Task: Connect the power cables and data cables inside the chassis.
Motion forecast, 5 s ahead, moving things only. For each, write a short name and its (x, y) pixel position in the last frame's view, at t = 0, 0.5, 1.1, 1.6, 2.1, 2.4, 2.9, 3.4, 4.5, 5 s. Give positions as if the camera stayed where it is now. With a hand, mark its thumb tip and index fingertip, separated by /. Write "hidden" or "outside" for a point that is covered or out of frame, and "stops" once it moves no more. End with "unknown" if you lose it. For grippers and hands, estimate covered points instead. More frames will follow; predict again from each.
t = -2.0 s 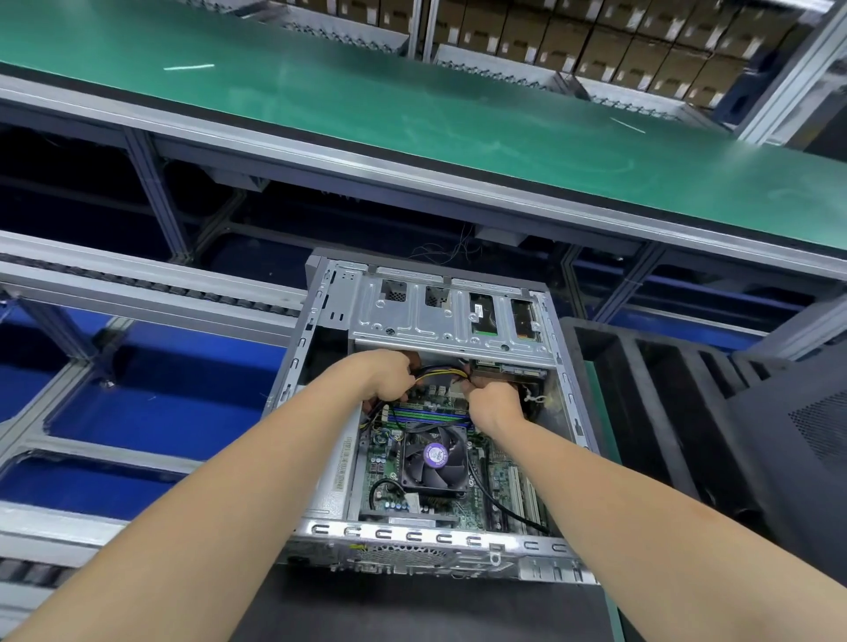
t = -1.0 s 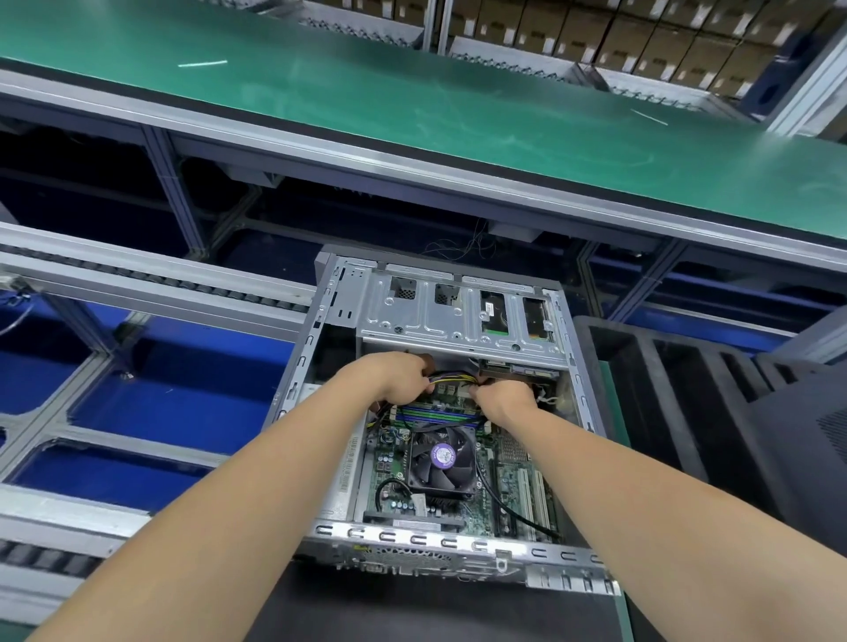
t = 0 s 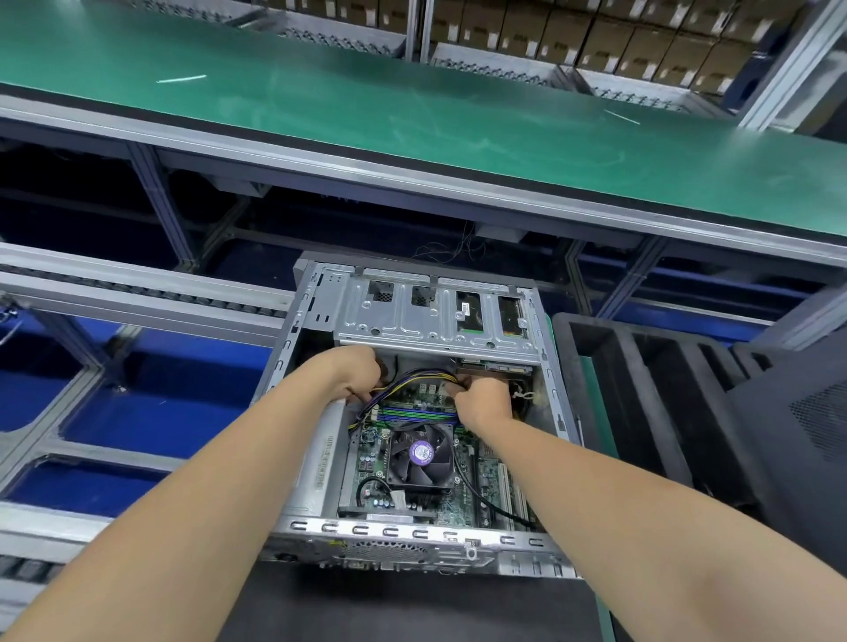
left hand: (365, 377)/(376, 384) (359, 378)/(371, 396) (382, 388)/(388, 378) (406, 383)/(397, 381) (397, 378)/(389, 384) (402, 376)/(395, 378) (387, 377)/(398, 385) (384, 377)/(395, 385) (385, 382)/(391, 389) (396, 385)/(401, 392)
right hand: (449, 384)/(461, 402) (448, 383)/(459, 401) (429, 379)/(437, 392) (425, 393)/(436, 380) (427, 377)/(428, 360) (425, 378)/(430, 360) (433, 375)/(439, 388) (428, 373)/(438, 384) (430, 387)/(439, 395) (432, 388)/(438, 390)

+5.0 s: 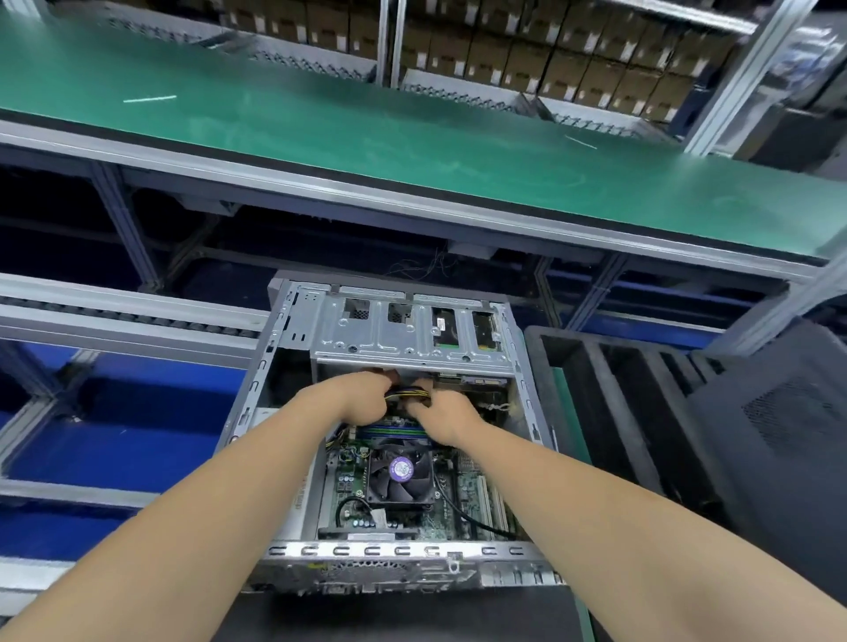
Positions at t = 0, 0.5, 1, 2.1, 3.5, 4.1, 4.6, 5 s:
yellow and black power cable bundle: (406, 392) (384, 394) (362, 397) stops
black SATA data cable with white label: hidden hidden (790, 639) (717, 476) (670, 460) (471, 471) (455, 452) (455, 442)
left hand: (376, 401)/(380, 408) (452, 359)/(459, 375) (698, 420)/(719, 427) (687, 490)/(690, 486) (526, 351)/(520, 330) (409, 404)/(407, 393) (404, 409)/(422, 397) (449, 381)/(447, 391)
right hand: (411, 403)/(417, 405) (432, 410)/(436, 404) (736, 416)/(721, 428) (724, 462)/(719, 463) (651, 339)/(626, 345) (475, 396)/(458, 395) (468, 400)/(478, 393) (469, 400)/(484, 392)

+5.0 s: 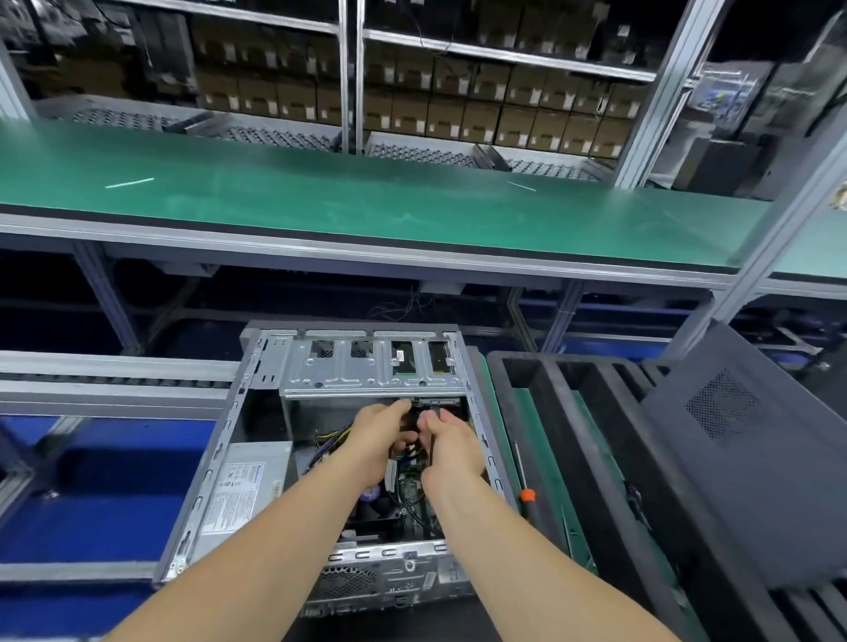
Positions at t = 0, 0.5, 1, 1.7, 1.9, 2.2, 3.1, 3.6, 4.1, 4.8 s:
black SATA data cable with white label: (410, 457) (411, 454) (417, 440) (414, 459) (419, 455) (419, 454) (417, 458) (433, 455) (449, 466) (433, 451)
left hand: (407, 406)/(408, 416) (423, 405)/(423, 415) (414, 411)/(413, 412) (399, 438)/(403, 418) (411, 419)/(411, 415) (416, 403)/(416, 409) (378, 440)/(401, 428) (397, 450)/(400, 444) (383, 489)/(387, 482) (378, 453)/(381, 454)
right hand: (425, 420)/(439, 411) (422, 418)/(436, 408) (445, 425)/(422, 430) (432, 415)/(432, 412) (431, 417)/(428, 414) (430, 414)/(425, 416) (416, 473)/(409, 476) (441, 438)/(430, 434) (412, 512)/(389, 486) (395, 471)/(391, 455)

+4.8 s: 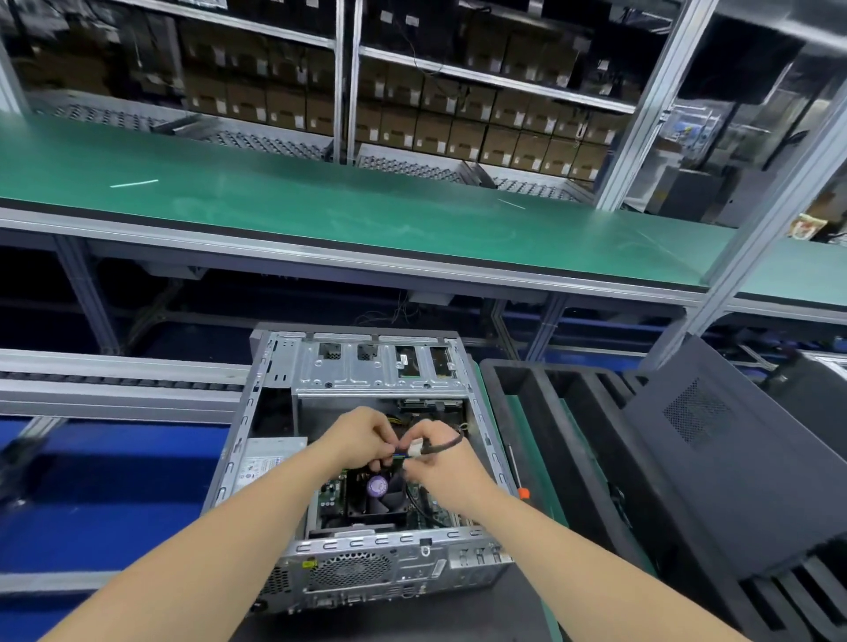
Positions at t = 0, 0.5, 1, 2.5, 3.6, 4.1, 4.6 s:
black SATA data cable with white label: (443, 446) (450, 460) (441, 464) (451, 444) (427, 430) (429, 438) (434, 435)
left hand: (386, 450)/(390, 451) (449, 439)/(438, 447) (447, 438)/(450, 446) (443, 469)/(441, 452) (399, 438)/(401, 438) (397, 438)/(407, 432) (389, 437)/(403, 429)
right hand: (405, 466)/(401, 451) (437, 476)/(437, 465) (431, 494)/(430, 474) (433, 471)/(434, 468) (452, 453)/(447, 457) (456, 446)/(444, 445) (451, 446)/(437, 442)

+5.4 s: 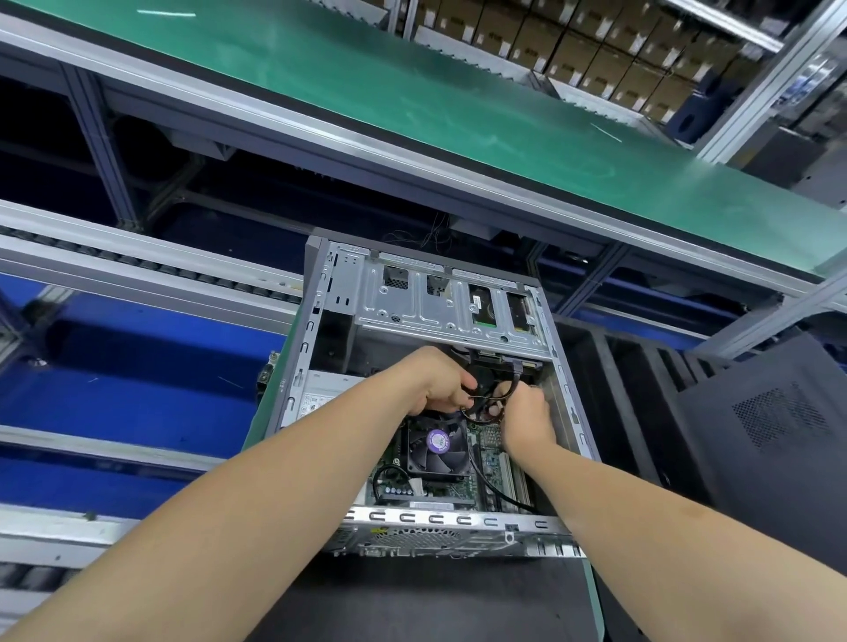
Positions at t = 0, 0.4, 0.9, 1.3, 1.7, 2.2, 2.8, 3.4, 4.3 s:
black SATA data cable with white label: (502, 394) (497, 410) (526, 420) stops
black SATA power cable: hidden hidden hidden (737, 532) (671, 516) (666, 528) (691, 498) outside (670, 381)
left hand: (461, 401)/(473, 391) (467, 421)/(484, 413) (533, 397)/(523, 394) (696, 463)/(698, 469) (673, 496)/(687, 499) (655, 495)/(672, 500) (667, 493)/(682, 494) (783, 454)/(778, 462) (533, 341)/(542, 333)
right hand: (526, 411)/(508, 404) (502, 429)/(500, 426) (625, 387)/(617, 394) (731, 469)/(727, 476) (691, 524)/(661, 508) (685, 548)/(680, 554) (696, 490)/(689, 494) outside (722, 356)/(698, 365)

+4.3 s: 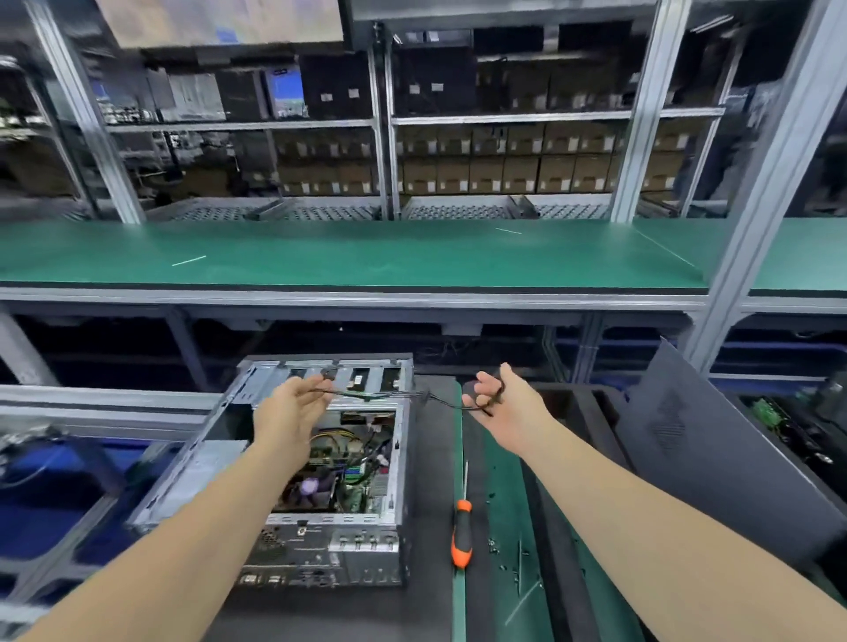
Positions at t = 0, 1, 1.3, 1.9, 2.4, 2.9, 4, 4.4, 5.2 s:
black SATA power cable: (421, 394) (339, 478) (346, 452) (360, 437) (360, 446) (356, 441) (354, 443) (354, 441) (350, 447)
left hand: (311, 386)/(324, 381) (271, 396)/(272, 397) (353, 423)/(349, 428) (373, 432)/(366, 435) (368, 424)/(368, 434) (369, 406)/(369, 426) (369, 399)/(357, 426) (369, 399)/(364, 425) (376, 420)/(367, 430)
right hand: (500, 371)/(476, 381) (416, 379)/(397, 401) (377, 428)/(359, 427) (369, 436)/(363, 441) (385, 431)/(371, 437) (379, 428)/(359, 436) (380, 422)/(370, 426) (380, 425)/(366, 431) (380, 421)/(363, 430)

